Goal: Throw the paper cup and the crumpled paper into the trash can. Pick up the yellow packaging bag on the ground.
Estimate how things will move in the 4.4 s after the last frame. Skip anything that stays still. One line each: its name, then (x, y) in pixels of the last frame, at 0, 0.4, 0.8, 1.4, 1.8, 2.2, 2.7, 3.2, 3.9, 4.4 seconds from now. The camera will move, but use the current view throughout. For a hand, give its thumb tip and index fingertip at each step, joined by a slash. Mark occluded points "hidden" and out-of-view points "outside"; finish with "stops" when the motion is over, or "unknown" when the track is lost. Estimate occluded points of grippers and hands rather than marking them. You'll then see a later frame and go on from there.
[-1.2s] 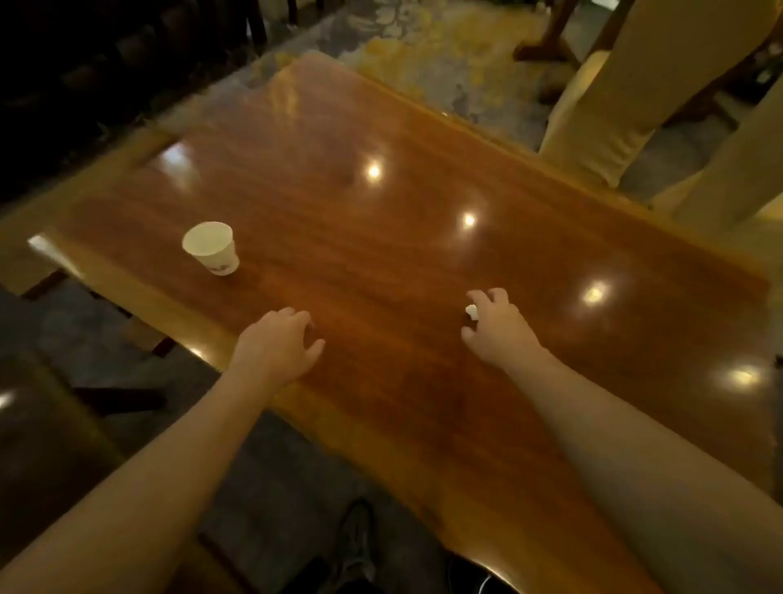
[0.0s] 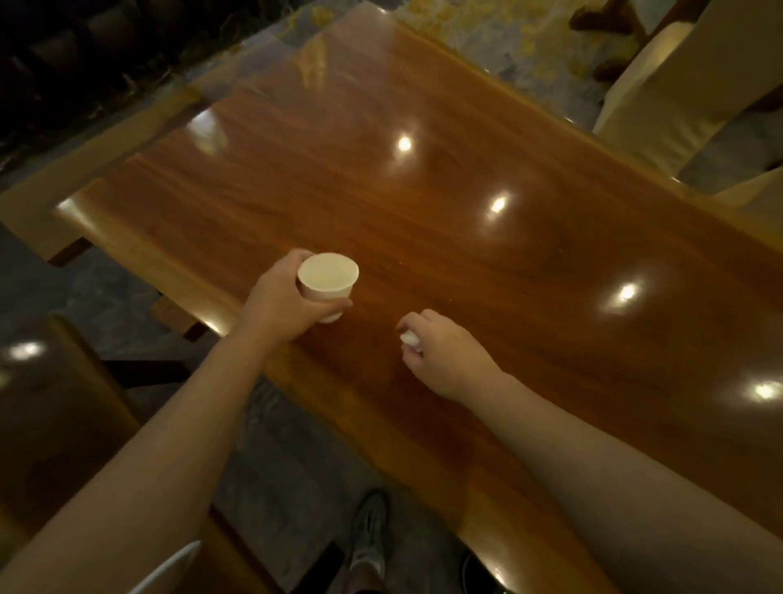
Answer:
white paper cup: (327, 284) (503, 589) outside outside outside outside hidden hidden hidden hidden
crumpled white paper: (410, 338) (596, 565) outside outside outside outside hidden hidden hidden hidden
yellow packaging bag: hidden hidden hidden (592, 524) (592, 524) (592, 524) (592, 524) (592, 524) (575, 501) (594, 507)
left hand: (352, 304)/(322, 261) outside/(459, 497) outside outside outside outside outside outside (591, 529)/(578, 501) (603, 523)/(596, 514)
right hand: (402, 344)/(394, 323) (585, 575)/(568, 545) outside outside outside outside outside outside outside/(768, 592) outside/(769, 591)

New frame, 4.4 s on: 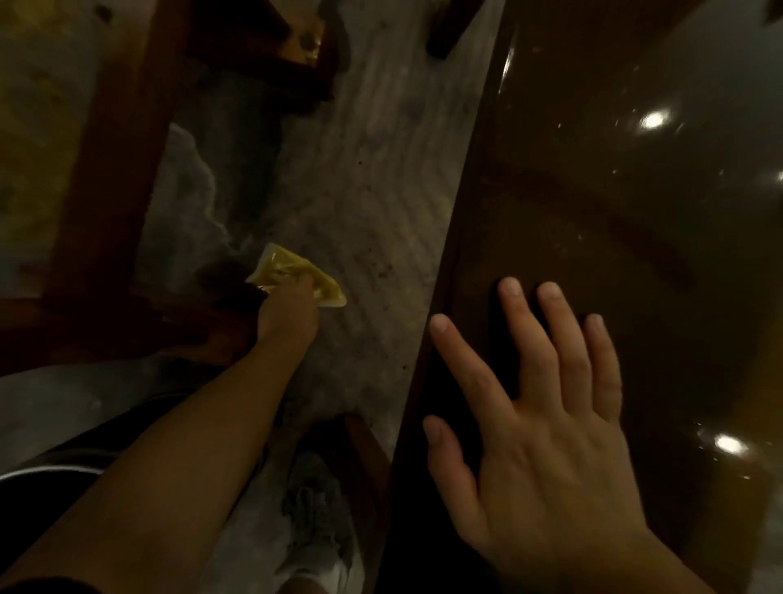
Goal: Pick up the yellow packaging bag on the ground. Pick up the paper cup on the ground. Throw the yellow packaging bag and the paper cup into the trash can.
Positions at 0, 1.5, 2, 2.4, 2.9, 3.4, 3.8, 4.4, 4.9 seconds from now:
yellow packaging bag: (295, 276) hidden hidden outside outside outside hidden hidden hidden

